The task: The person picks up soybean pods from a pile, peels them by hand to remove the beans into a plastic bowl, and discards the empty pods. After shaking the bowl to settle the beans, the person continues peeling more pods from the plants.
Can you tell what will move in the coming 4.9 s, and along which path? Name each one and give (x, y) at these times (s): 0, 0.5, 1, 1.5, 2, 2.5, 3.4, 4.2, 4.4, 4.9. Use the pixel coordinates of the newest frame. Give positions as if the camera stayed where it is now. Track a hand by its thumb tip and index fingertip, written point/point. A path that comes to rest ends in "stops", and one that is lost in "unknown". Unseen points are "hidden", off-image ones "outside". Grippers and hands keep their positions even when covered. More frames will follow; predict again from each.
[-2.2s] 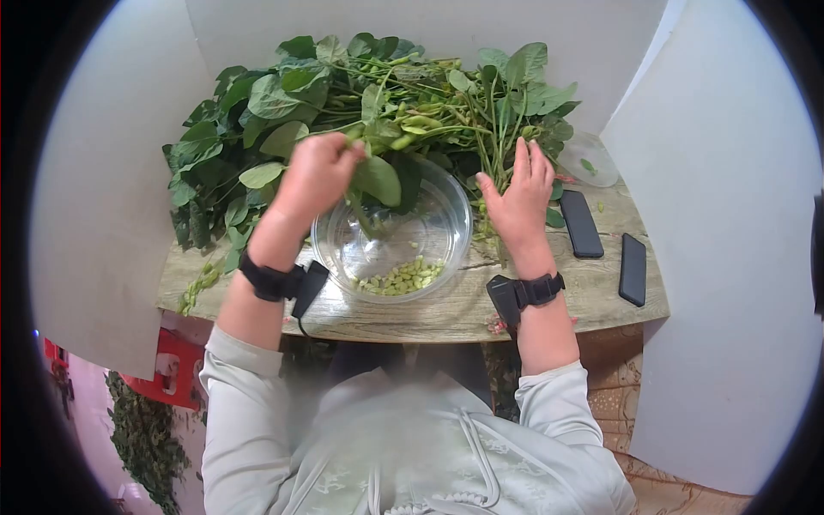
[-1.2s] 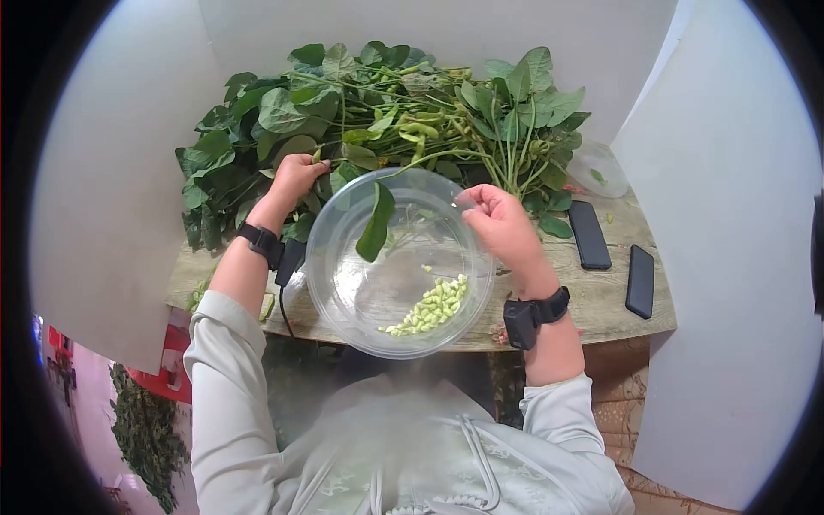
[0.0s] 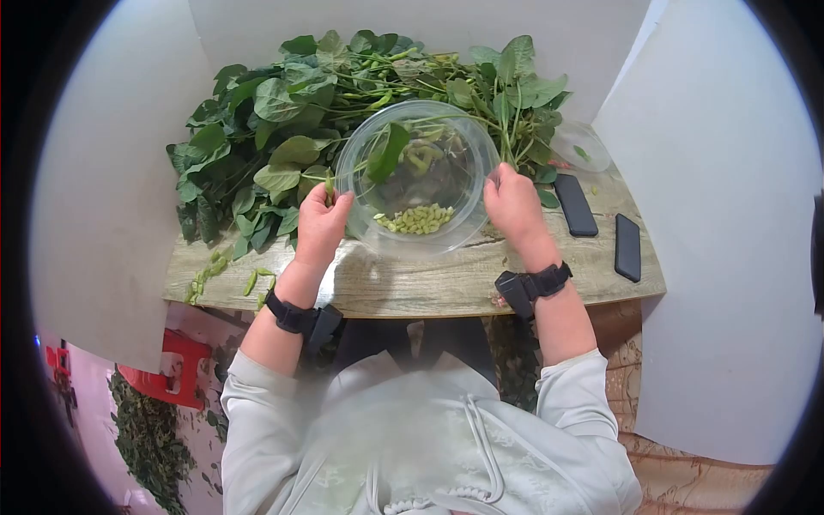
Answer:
clear plastic bowl: (417, 178) (411, 201) (398, 198) (407, 193) stops
green soybean pod: (328, 191) hidden hidden hidden (305, 196) (407, 187) (411, 183) (418, 197) stops
left hand: (350, 186)/(349, 195) (340, 211)/(346, 205) (335, 215)/(340, 205) (345, 211)/(349, 205) (326, 194)/(322, 198) (410, 196)/(406, 194) (412, 202)/(406, 194) (420, 213)/(419, 204) stops
right hand: (489, 181)/(494, 182) (489, 131)/(496, 131) (470, 126)/(476, 131) (473, 127)/(477, 131) (479, 119)/(480, 121) (426, 184)/(414, 157) (426, 172)/(427, 183) (423, 196)/(430, 206) stops

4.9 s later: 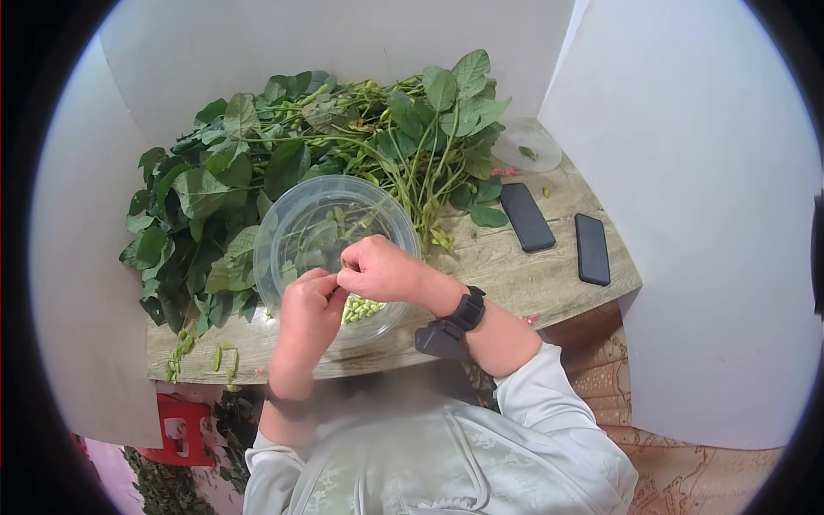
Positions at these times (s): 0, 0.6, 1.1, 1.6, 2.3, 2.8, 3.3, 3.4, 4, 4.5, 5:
green soybean pod: (342, 272) (341, 269) (332, 265) (328, 257) (316, 258) (330, 263) (340, 265) (342, 265) (345, 267) (337, 254) (337, 262)
left hand: (345, 288)/(345, 282) (344, 280)/(343, 289) (328, 271)/(336, 286) (328, 268)/(326, 269) (309, 254)/(317, 252) (326, 266)/(325, 268) (337, 274)/(338, 269) (339, 275)/(337, 269) (343, 277)/(342, 276) (336, 259)/(349, 271) (336, 270)/(333, 267)
right hand: (345, 276)/(359, 279) (347, 269)/(359, 276) (336, 271)/(355, 278) (345, 263)/(344, 264) (335, 274)/(345, 268) (334, 264)/(340, 262) (344, 259)/(341, 259) stops

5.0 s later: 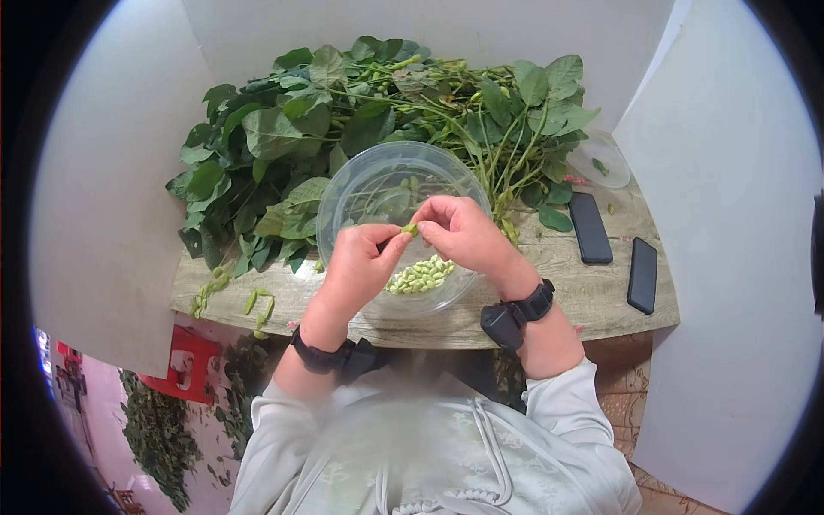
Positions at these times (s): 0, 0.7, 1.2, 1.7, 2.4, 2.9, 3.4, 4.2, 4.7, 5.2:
clear plastic bowl: (403, 227) (403, 227) (403, 227) (386, 247) (400, 235) stops
green soybean pod: (409, 230) (219, 278) hidden hidden hidden hidden hidden hidden hidden hidden
leafy soybean plant: (510, 149) (510, 149) (513, 150) (529, 147) (546, 140) (542, 139) (548, 135) (547, 136) (535, 136) (542, 134)
left hand: (407, 238)/(403, 235) (222, 286)/(220, 280) (310, 276)/(298, 252) (312, 282)/(305, 252) (315, 254)/(285, 231) (517, 200)/(506, 185) (515, 191)/(507, 180) (509, 199)/(505, 199) (503, 216)/(501, 211) (507, 244)/(503, 244)
right hand: (416, 229)/(415, 229) (503, 169)/(504, 176) (486, 215)/(509, 209) (503, 200)/(512, 201) (554, 163)/(539, 173) (549, 163)/(543, 179) (545, 163)/(544, 174) (539, 171)/(540, 172) (531, 176)/(534, 178) (537, 178)/(546, 182)

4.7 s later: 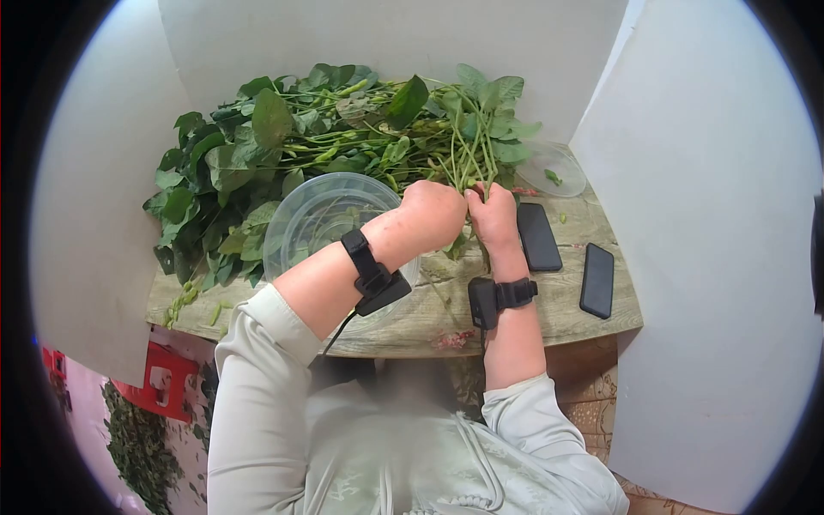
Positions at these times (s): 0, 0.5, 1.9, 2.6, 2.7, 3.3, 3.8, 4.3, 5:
soybean pod cluster with thin stalk: hidden (460, 262) (369, 275) (344, 237) (344, 239) (331, 247) (349, 258) (346, 247) (340, 244)
left hand: (435, 230)/(435, 226) (433, 256)/(431, 257) (351, 266)/(362, 274) (340, 244)/(343, 249) (342, 249)/(345, 251) (334, 252)/(330, 258) (349, 263)/(350, 268) (338, 255)/(344, 250) (342, 252)/(337, 244)
right hand: (466, 191)/(471, 192) (475, 192)/(485, 195) (462, 321)/(465, 310) (358, 244)/(362, 245) (359, 247)/(363, 247) (375, 245)/(378, 245) (406, 297)/(390, 277) (353, 248)/(341, 235) (353, 249)/(347, 232)

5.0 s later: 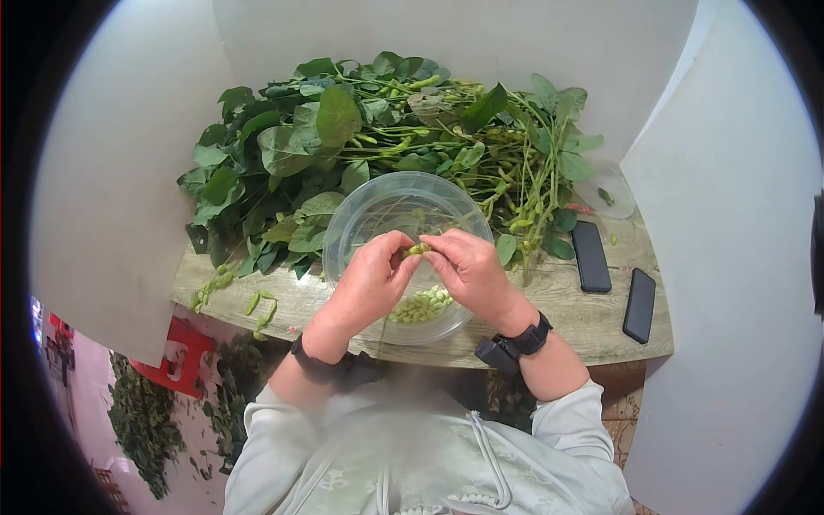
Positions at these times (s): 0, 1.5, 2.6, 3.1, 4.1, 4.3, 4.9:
soybean pod cluster with thin stalk: (416, 250) (416, 267) (427, 267) (443, 246) (443, 236) stops
left hand: (417, 259)/(411, 249) (414, 270)/(413, 265) (425, 268)/(417, 272) (438, 247)/(434, 252) (436, 240)/(439, 233) (434, 235)/(437, 236) (436, 230)/(432, 236)
right hand: (432, 258)/(426, 239) (435, 274)/(434, 268) (436, 271)/(438, 272) (453, 250)/(449, 254) (446, 245)/(454, 251) (444, 251)/(453, 254) (427, 252)/(449, 252)

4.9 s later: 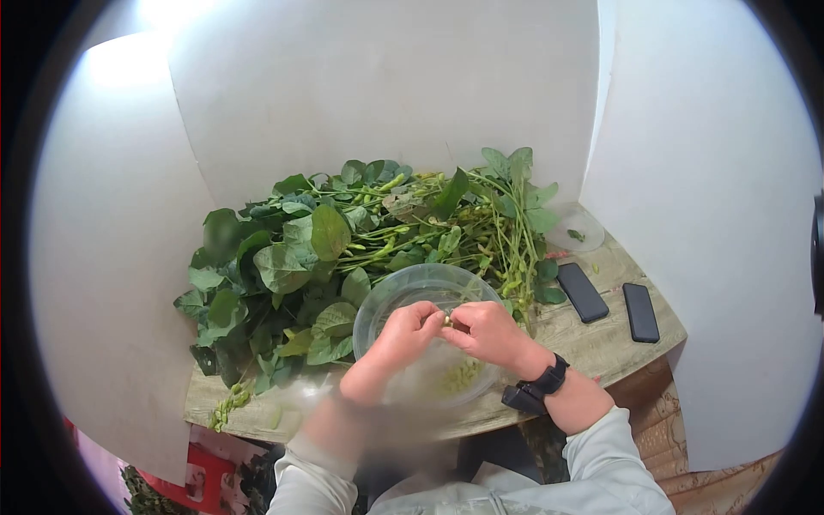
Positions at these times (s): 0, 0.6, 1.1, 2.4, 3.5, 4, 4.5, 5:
soybean pod cluster with thin stalk: (447, 319) (442, 314) (431, 314) (440, 316) (443, 307) (433, 306) stops
left hand: (442, 315)/(438, 321) (435, 311)/(436, 316) (420, 298)/(424, 304) (435, 310)/(439, 314) (445, 310)/(441, 314) (437, 305)/(436, 320) (437, 310)/(429, 316) (437, 309)/(426, 319)
right hand: (440, 335)/(459, 330) (450, 321)/(461, 326) (447, 322)/(457, 325) (452, 326)/(453, 321) (452, 312)/(457, 312) (446, 321)/(451, 316) stops

